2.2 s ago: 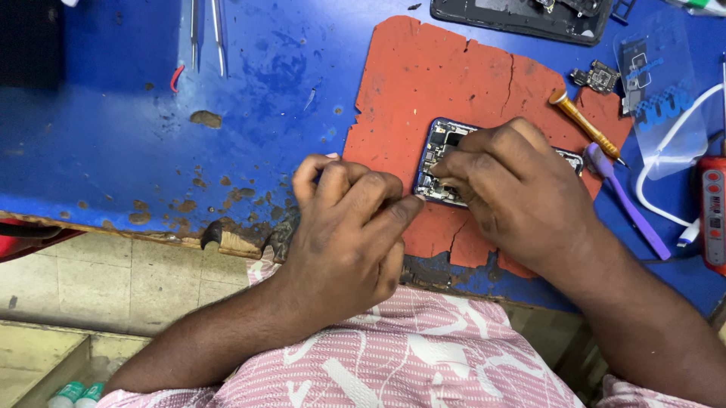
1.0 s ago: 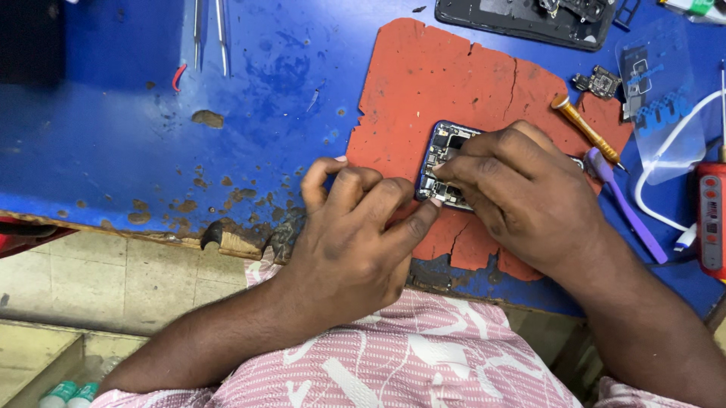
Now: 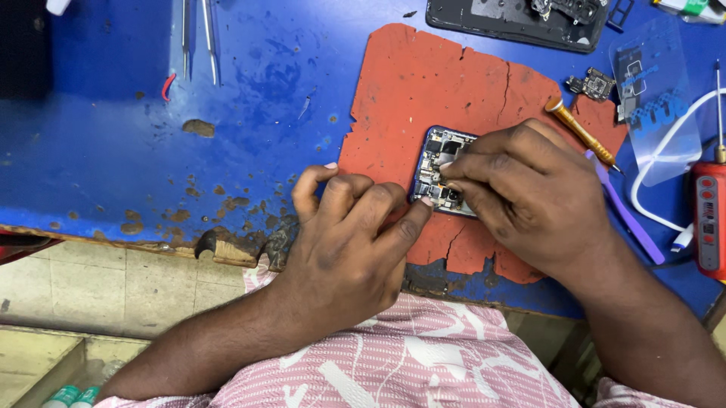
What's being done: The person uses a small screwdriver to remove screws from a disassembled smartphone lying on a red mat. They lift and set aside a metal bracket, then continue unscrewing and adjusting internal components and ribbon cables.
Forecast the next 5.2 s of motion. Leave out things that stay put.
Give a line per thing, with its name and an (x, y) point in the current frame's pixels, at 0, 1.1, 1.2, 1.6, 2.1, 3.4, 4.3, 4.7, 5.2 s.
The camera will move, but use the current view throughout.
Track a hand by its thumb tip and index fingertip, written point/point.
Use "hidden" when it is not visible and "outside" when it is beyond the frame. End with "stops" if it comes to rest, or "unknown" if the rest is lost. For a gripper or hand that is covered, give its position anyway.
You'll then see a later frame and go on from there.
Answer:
disassembled smartphone chassis: (459, 145) (461, 145) (461, 145) (460, 146) (481, 154) (504, 163) (515, 148) (513, 146) (522, 146)
left hand: (399, 241)/(423, 206) (379, 236)/(408, 194) (379, 235)/(408, 192) (388, 243)/(417, 202) (378, 232)/(409, 195) (426, 202)/(440, 177) (425, 195)/(442, 173) (419, 203)/(441, 179) (438, 200)/(469, 128)
right hand: (455, 183)/(453, 171) (453, 205)/(442, 182) (446, 205)/(439, 185) (451, 207)/(447, 182) (480, 190)/(478, 177) (467, 222)/(461, 197) (453, 202)/(469, 160) (448, 193)/(458, 163) (457, 201)/(471, 164)

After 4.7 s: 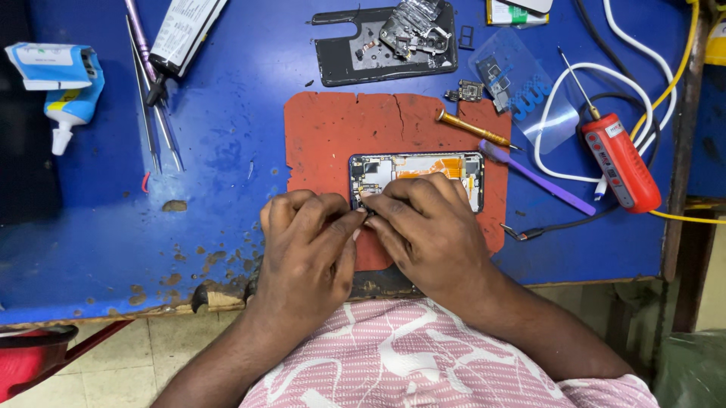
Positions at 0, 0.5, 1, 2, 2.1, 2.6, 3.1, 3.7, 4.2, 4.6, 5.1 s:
disassembled smartphone chassis: (415, 171) (418, 170) (403, 181) (409, 170) (409, 170) (406, 171) stops
phone motherboard with metal shields: (378, 177) (378, 177) (369, 193) (385, 212) stops
left hand: (351, 238)/(360, 214) (363, 232)/(363, 169) (372, 244)/(354, 176) (370, 238)/(379, 219) (360, 238)/(377, 221) (357, 223)/(374, 210) (364, 224)/(375, 206) (357, 228)/(372, 205) (348, 234)/(375, 209) (352, 225)/(372, 201) (351, 229)/(369, 208)
right hand: (371, 224)/(369, 197) (380, 229)/(378, 197) (447, 215)/(449, 207) (406, 233)/(406, 220) (404, 234)/(405, 221) (401, 237)/(403, 223) (399, 237)/(400, 224) (391, 238)/(396, 228) (405, 238)/(404, 226) (400, 240)/(394, 225) (403, 239)/(393, 226)

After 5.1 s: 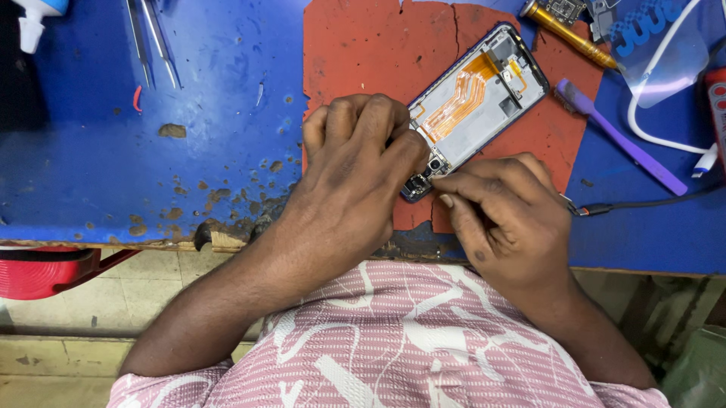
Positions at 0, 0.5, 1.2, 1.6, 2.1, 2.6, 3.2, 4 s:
disassembled smartphone chassis: (463, 111) (462, 111) (462, 112) (464, 112) (465, 109) (466, 108) (461, 113) (454, 164)
left hand: (393, 178)/(418, 156) (399, 170)/(418, 152) (393, 166)/(415, 146) (395, 173)/(419, 149) (395, 180)/(419, 159) (391, 181)/(419, 160) (388, 172)/(408, 144) (420, 225)/(426, 138)
right hand: (452, 196)/(444, 180) (459, 193)/(449, 178) (462, 190)/(458, 177) (464, 191)/(456, 177) (463, 190)/(454, 178) (460, 190)/(454, 180) (461, 192)/(456, 179) (463, 184)/(467, 179)

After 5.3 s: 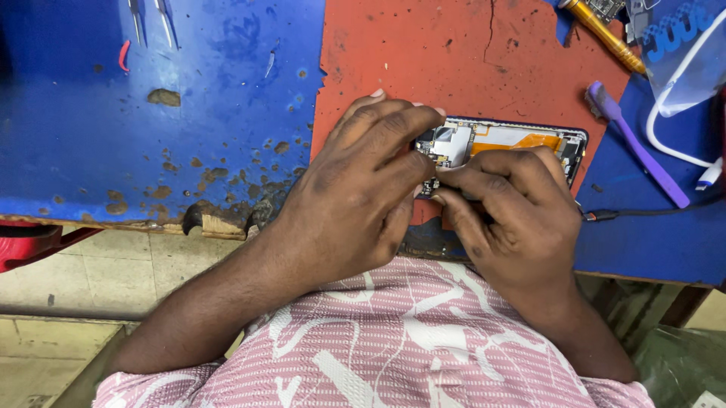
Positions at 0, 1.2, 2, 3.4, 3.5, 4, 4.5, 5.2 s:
disassembled smartphone chassis: (490, 145) (492, 148) (493, 148) (482, 183) (480, 185) (479, 166) (477, 187) (487, 179)
phone motherboard with metal shields: (450, 147) (450, 147) (450, 147) (452, 162) stops
left hand: (402, 190)/(425, 166) (413, 192)/(427, 168) (416, 192)/(422, 178) (407, 191)/(425, 174) (404, 192)/(422, 175) (398, 194)/(425, 170) (405, 192)/(425, 172) (415, 204)/(449, 141)
right hand: (438, 194)/(450, 171) (438, 199)/(450, 183) (439, 198)/(457, 174) (466, 224)/(513, 166) (469, 230)/(511, 176) (446, 224)/(434, 203) (526, 201)/(518, 182) (521, 226)/(530, 213)

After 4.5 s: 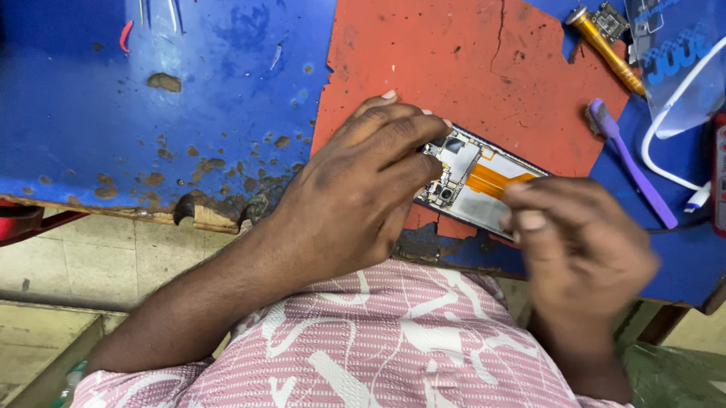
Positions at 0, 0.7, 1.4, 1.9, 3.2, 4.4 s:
disassembled smartphone chassis: (483, 187) (493, 180) (481, 195) (493, 195) (492, 182) (511, 167)
phone motherboard with metal shields: (456, 164) (456, 164) (459, 156) (460, 152) stops
left hand: (411, 190)/(432, 170) (420, 202)/(458, 140) (424, 197)/(469, 108) (433, 201)/(476, 106) (432, 192)/(475, 97) (436, 193)/(482, 100)
right hand: (530, 203)/(523, 184) (526, 227)/(535, 215) (507, 178)/(484, 161) (501, 179)/(487, 163) (510, 175)/(486, 161) (524, 246)/(467, 183)

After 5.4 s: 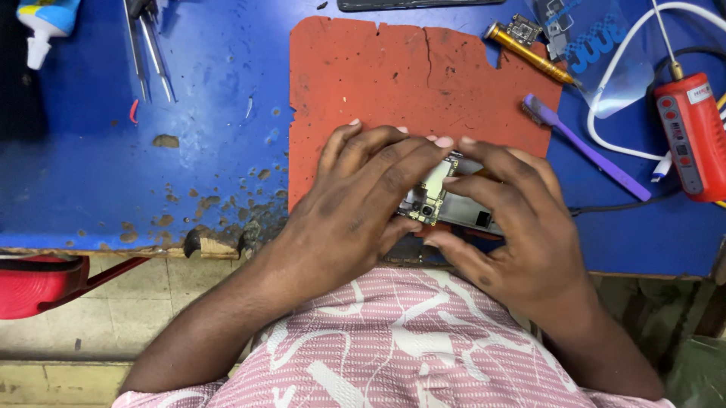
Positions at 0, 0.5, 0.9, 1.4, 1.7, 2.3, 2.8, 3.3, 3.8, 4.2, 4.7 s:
disassembled smartphone chassis: (459, 207) (453, 192) (458, 192) (420, 162) (415, 164) (406, 163) (423, 173) (453, 180) (459, 181) (464, 182) (465, 184)
phone motherboard with metal shields: (436, 181) (541, 139) (545, 100) (549, 104) stops
left hand: (421, 232)/(441, 144) (375, 212)/(400, 178) (387, 216)/(390, 200) (388, 214)/(386, 195) (361, 218)/(371, 203) (364, 239)/(378, 219) (371, 225)/(391, 197) (381, 228)/(396, 198) (392, 211)/(404, 183) (397, 207)/(407, 184) (375, 214)/(409, 183)
right hand: (430, 244)/(460, 186) (510, 188)/(559, 155) (524, 159)/(557, 119) (410, 215)/(407, 191) (413, 216)/(401, 190) (410, 211)/(396, 189) (407, 199)/(437, 185) (417, 226)/(418, 203) (419, 233)/(412, 207) (418, 231)/(416, 210) (424, 232)/(426, 215)

